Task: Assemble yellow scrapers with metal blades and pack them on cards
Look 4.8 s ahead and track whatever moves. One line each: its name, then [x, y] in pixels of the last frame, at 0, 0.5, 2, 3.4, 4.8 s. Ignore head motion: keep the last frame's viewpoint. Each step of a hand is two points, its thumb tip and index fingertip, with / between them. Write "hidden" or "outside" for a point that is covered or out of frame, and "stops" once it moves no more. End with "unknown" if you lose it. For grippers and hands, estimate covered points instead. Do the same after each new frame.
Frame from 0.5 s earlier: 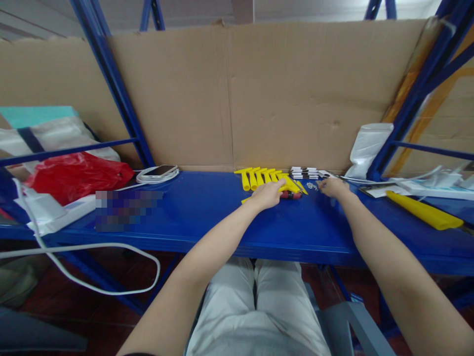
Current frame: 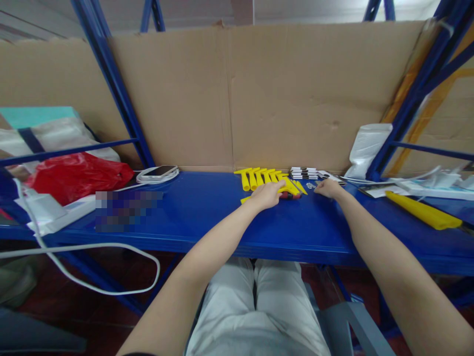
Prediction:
yellow plastic scraper: [284, 187] [285, 189] [287, 190] [267, 175] [269, 192]
left hand: [280, 193]/[285, 186] [280, 194]/[285, 189] [282, 193]/[289, 187] [267, 180]/[270, 164] [280, 189]/[280, 185]

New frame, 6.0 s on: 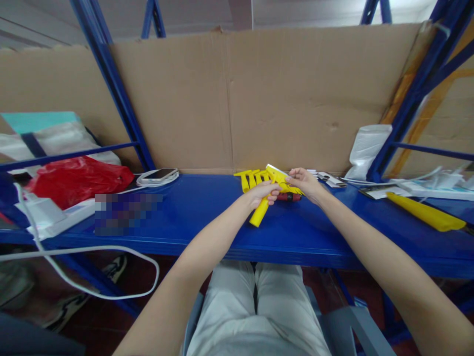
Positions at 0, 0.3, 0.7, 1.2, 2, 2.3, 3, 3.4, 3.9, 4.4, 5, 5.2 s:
yellow plastic scraper: [268, 194] [269, 193] [265, 193] [258, 194] stops
red and black screwdriver: [286, 197] [286, 197] [286, 197] [285, 184] [306, 167] [306, 167] [303, 167] [300, 162] [302, 163] stops
left hand: [282, 189]/[280, 185] [282, 189]/[280, 185] [275, 185]/[272, 182] [268, 184]/[265, 180] [272, 182]/[265, 180] [272, 182]/[266, 180] [267, 183]/[262, 180] stops
right hand: [283, 177]/[290, 175] [283, 177]/[290, 175] [286, 189]/[290, 187] [292, 179]/[293, 181] [325, 150]/[321, 156] [324, 150]/[322, 157] [316, 154]/[316, 155] [321, 151]/[321, 159] [324, 148]/[320, 157] [324, 148]/[322, 158] [326, 148]/[327, 160] [326, 148]/[323, 158]

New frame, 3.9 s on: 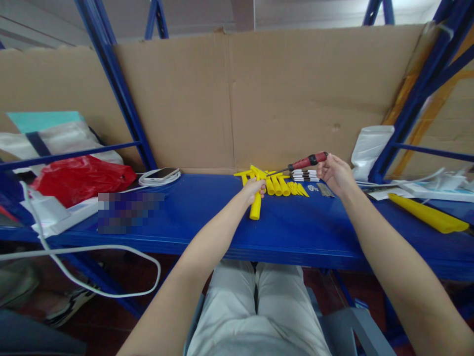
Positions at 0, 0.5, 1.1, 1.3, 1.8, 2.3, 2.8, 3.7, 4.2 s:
right hand: [326, 149]/[322, 157] [326, 149]/[324, 158] [328, 148]/[329, 161] [328, 148]/[325, 158] [328, 149]/[328, 161] [326, 149]/[329, 161] [324, 150]/[325, 159] [320, 156]/[325, 159] [321, 152]/[332, 164]

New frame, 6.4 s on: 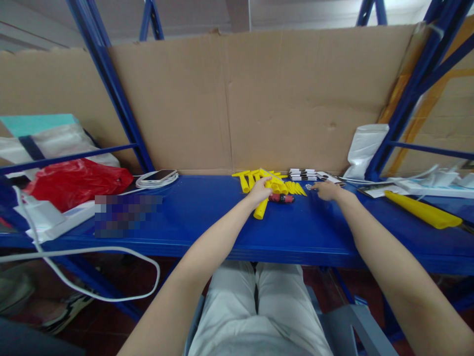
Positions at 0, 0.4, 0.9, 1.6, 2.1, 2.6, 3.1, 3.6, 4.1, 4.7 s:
yellow plastic scraper: [267, 196] [267, 196] [267, 196] [271, 195] [272, 194] [271, 193] [273, 183] [264, 187] [262, 189] [266, 194]
left hand: [272, 194]/[273, 176] [271, 194]/[273, 176] [271, 193]/[274, 177] [279, 195]/[283, 178] [279, 194]/[284, 177] [278, 191]/[283, 174] [269, 191]/[285, 177] [265, 187]/[275, 166] [266, 189]/[271, 168] [273, 193]/[273, 171]
right hand: [318, 191]/[308, 189] [312, 190]/[305, 188] [308, 191]/[306, 194] [287, 178]/[291, 180] [290, 180]/[291, 182] [287, 177]/[289, 179] [286, 177]/[291, 181] [316, 183]/[311, 184] [316, 191]/[315, 193] [314, 189]/[311, 191]

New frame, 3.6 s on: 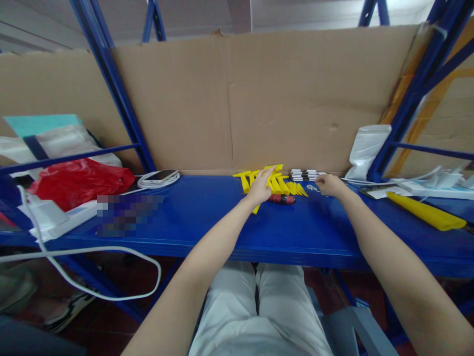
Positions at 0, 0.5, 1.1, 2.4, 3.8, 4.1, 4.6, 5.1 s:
yellow plastic scraper: [265, 187] [263, 190] [267, 195] [273, 199] [263, 192] stops
red and black screwdriver: [281, 199] [281, 199] [281, 199] [281, 199] [280, 198] [282, 187] [309, 169] [311, 165]
left hand: [266, 188]/[276, 167] [267, 189]/[272, 168] [274, 193]/[274, 172] [285, 197]/[285, 176] [268, 184]/[262, 172] [268, 184]/[262, 172] [270, 183]/[261, 172] [274, 187]/[270, 173]
right hand: [317, 183]/[312, 185] [317, 191]/[316, 193] [315, 189]/[312, 192] [287, 177]/[291, 178] [282, 204]/[283, 201] [290, 182]/[290, 183] [327, 150]/[325, 159] [335, 148]/[328, 156]

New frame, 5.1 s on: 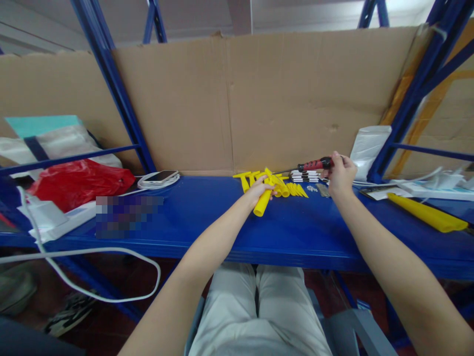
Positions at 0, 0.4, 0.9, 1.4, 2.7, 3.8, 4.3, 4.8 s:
right hand: [335, 149]/[329, 157] [335, 149]/[331, 154] [325, 152]/[327, 151] [328, 150]/[326, 158] stops

